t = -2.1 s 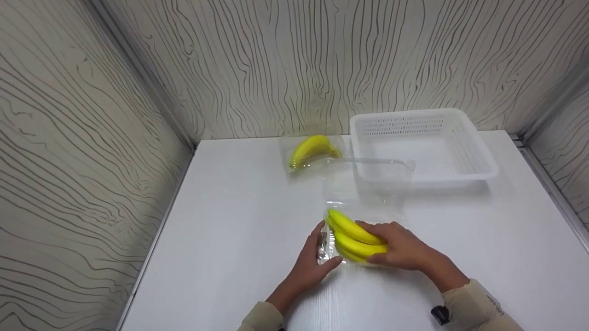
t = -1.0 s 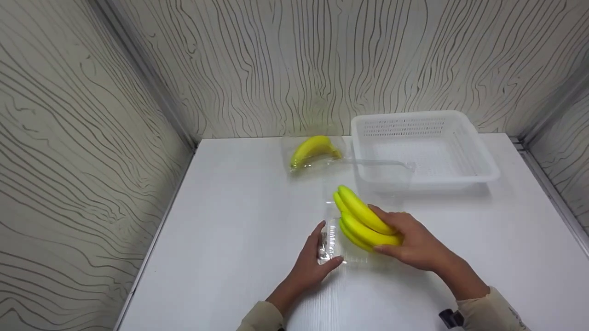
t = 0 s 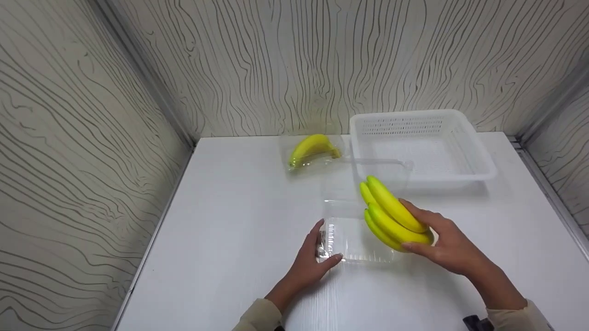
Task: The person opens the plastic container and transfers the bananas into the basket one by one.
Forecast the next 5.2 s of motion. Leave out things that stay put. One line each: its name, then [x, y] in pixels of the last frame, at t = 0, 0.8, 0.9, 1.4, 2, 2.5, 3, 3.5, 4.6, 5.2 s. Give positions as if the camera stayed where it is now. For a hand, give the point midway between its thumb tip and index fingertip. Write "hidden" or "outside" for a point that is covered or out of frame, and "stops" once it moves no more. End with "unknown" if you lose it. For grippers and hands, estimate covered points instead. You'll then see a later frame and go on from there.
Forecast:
bunch of yellow bananas: [396, 216] [427, 202] [431, 200] [446, 190] [458, 169] [447, 144] [438, 137] [427, 150] [422, 157] [423, 157]
right hand: [406, 230] [441, 219] [445, 217] [460, 209] [470, 184] [458, 156] [447, 145] [435, 156] [434, 157] [426, 158]

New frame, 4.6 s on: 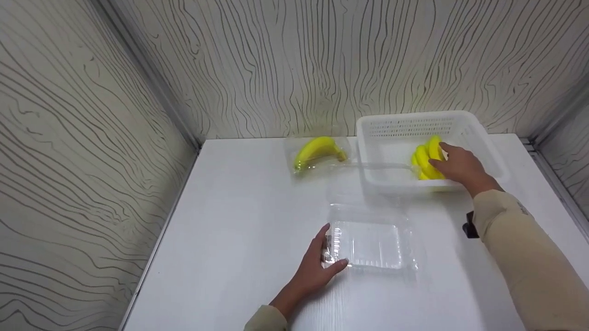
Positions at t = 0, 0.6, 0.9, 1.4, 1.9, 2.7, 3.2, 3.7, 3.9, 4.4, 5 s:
clear plastic clamshell container: [370, 230] [370, 230] [370, 230] [370, 231] [370, 232] [371, 236] [370, 237] [370, 239] stops
right hand: [443, 160] [435, 162] [429, 175] [426, 186] [425, 202] [425, 236] [422, 245] [422, 252] stops

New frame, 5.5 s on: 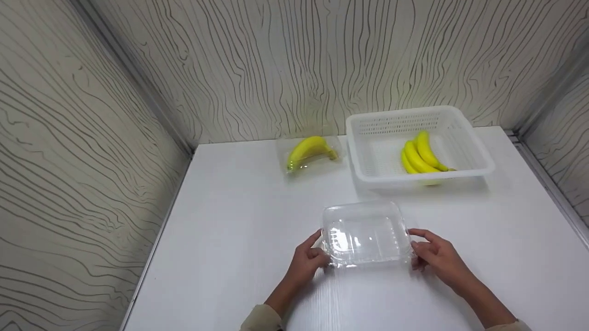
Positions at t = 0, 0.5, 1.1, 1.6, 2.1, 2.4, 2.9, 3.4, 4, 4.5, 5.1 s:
left hand: [333, 250] [336, 248] [335, 249] [333, 248] [332, 248] [333, 248] [333, 248] [332, 247] [328, 240] [335, 232] [329, 232]
right hand: [414, 246] [414, 247] [415, 246] [413, 253] [413, 263] [412, 263] [413, 262] [412, 262] [414, 244] [405, 231] [397, 232]

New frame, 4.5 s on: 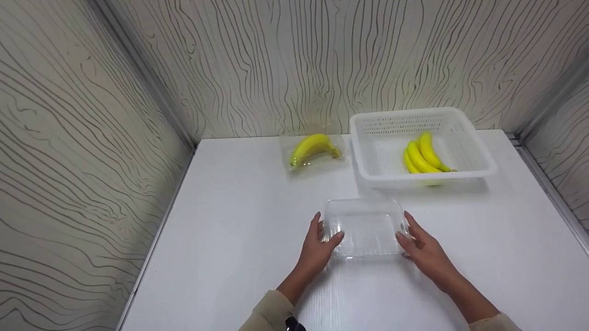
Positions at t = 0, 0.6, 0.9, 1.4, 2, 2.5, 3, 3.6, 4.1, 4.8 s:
clear plastic clamshell container: [365, 229] [359, 229] [345, 226] [324, 225] [296, 227] [283, 225] [253, 213] [237, 188] [237, 175] [246, 157]
left hand: [337, 229] [331, 229] [318, 228] [298, 229] [272, 231] [257, 230] [226, 227] [212, 206] [225, 198] [241, 178]
right hand: [407, 230] [399, 230] [383, 227] [361, 225] [332, 228] [344, 231] [380, 228] [400, 231] stops

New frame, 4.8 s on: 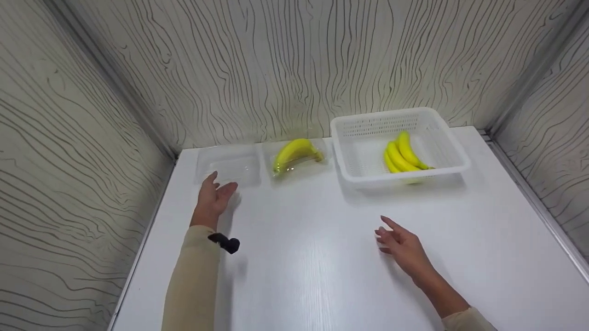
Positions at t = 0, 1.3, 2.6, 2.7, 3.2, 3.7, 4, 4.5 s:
clear plastic container with a single banana: [296, 157] [296, 157] [296, 156] [296, 156] [296, 168] [298, 179] [300, 183] [301, 184]
left hand: [224, 187] [271, 184] [279, 174] [279, 176] [280, 188] [276, 194] [279, 191] [279, 190]
right hand: [387, 231] [383, 231] [366, 220] [361, 217] [341, 195] [336, 183] stops

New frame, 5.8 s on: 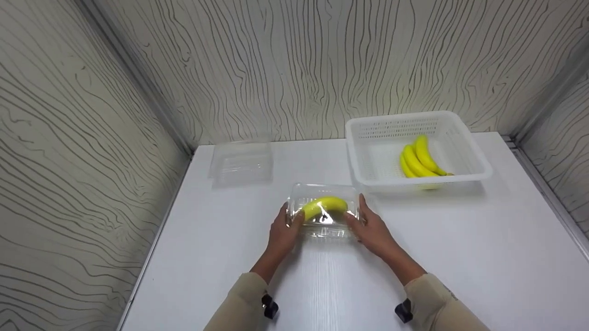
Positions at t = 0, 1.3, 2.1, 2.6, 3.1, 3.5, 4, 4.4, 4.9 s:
clear plastic container with a single banana: [325, 211] [357, 226] [367, 229] stops
left hand: [301, 214] [333, 229] [340, 231] [341, 232] [344, 241] stops
right hand: [361, 211] [397, 229] [408, 232] [408, 230] [406, 227] [380, 233] [370, 238] stops

